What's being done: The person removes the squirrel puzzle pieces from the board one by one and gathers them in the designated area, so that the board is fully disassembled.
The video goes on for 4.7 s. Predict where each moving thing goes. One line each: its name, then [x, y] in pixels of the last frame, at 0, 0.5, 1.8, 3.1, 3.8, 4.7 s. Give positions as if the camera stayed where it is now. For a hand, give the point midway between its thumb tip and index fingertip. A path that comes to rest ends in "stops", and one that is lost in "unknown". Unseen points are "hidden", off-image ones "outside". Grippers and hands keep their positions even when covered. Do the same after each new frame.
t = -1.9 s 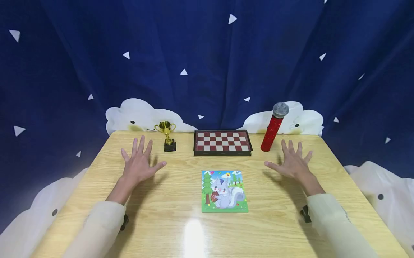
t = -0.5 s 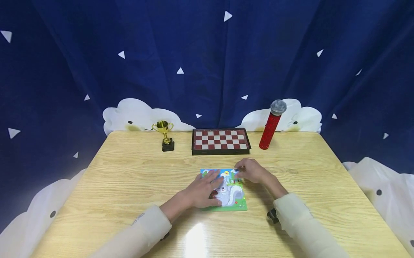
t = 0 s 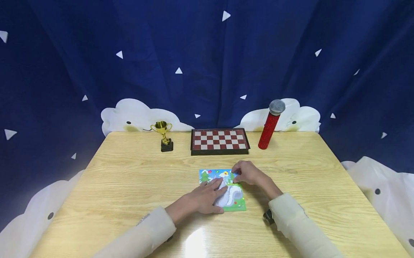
puzzle corner piece with small trees and sky: [233, 177] [233, 176] [241, 171] [282, 173] stops
right hand: [235, 177] [235, 177] [245, 164] [284, 168] [279, 164] [233, 170]

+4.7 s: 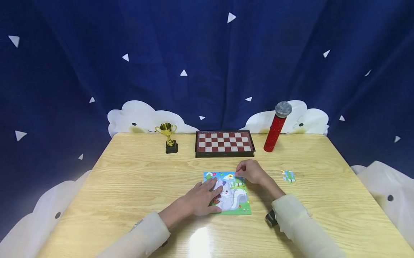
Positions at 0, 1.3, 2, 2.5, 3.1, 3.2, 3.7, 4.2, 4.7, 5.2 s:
puzzle edge piece with blue sky and squirrel ears: [223, 178] [224, 177] [224, 176] [246, 172] [268, 170] [270, 171] [272, 176] stops
right hand: [238, 173] [231, 176] [233, 172] [254, 168] [275, 167] [276, 168] [276, 171] [270, 167] [246, 169] [226, 174]

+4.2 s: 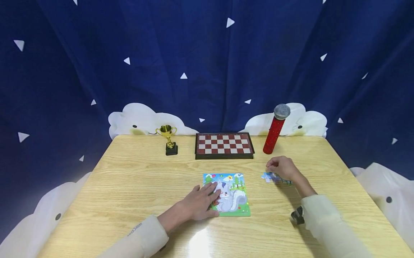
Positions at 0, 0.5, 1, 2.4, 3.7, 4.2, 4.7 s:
puzzle corner piece with treetop and pink balloon: [210, 178] [210, 178] [210, 178] [211, 180] [242, 174] [255, 177] [255, 179]
left hand: [222, 201] [221, 205] [218, 207] stops
right hand: [269, 168] [245, 171] [226, 175] [218, 177] [250, 168] [262, 172] [261, 172]

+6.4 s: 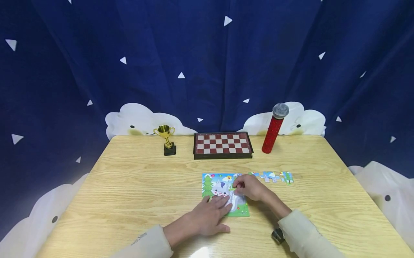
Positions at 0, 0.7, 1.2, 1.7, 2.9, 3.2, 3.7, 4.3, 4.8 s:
puzzle edge piece with white squirrel tail: [236, 195] [236, 194] [237, 194] [242, 190] [290, 192] stops
right hand: [236, 190] [238, 188] [240, 186] [247, 182] [293, 185] [296, 188] [295, 186] [264, 178] [234, 181]

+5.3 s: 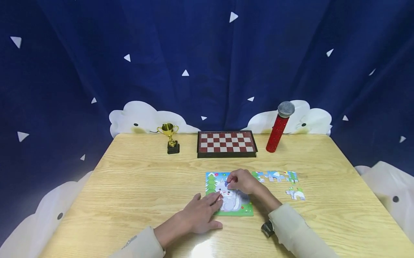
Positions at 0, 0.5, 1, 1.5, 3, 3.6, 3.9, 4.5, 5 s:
puzzle center piece with squirrel face: [226, 192] [227, 192] [228, 191] [242, 188] [279, 194] stops
right hand: [230, 185] [229, 185] [231, 180] [245, 176] [279, 183] [268, 177] [251, 176] [227, 183] [221, 189]

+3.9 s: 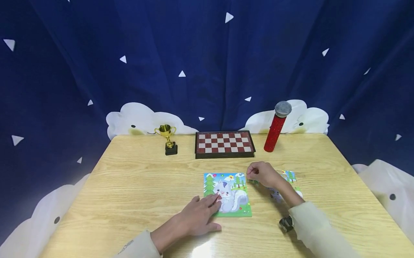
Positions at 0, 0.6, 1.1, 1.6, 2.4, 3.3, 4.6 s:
puzzle edge piece with green tree and acorn top: [210, 191] [210, 191] [210, 191] [214, 193] [215, 191] [253, 188] [259, 192]
left hand: [223, 213] [219, 220] stops
right hand: [249, 176] [225, 183] [220, 189] [219, 188] [222, 184] [260, 181] [257, 187]

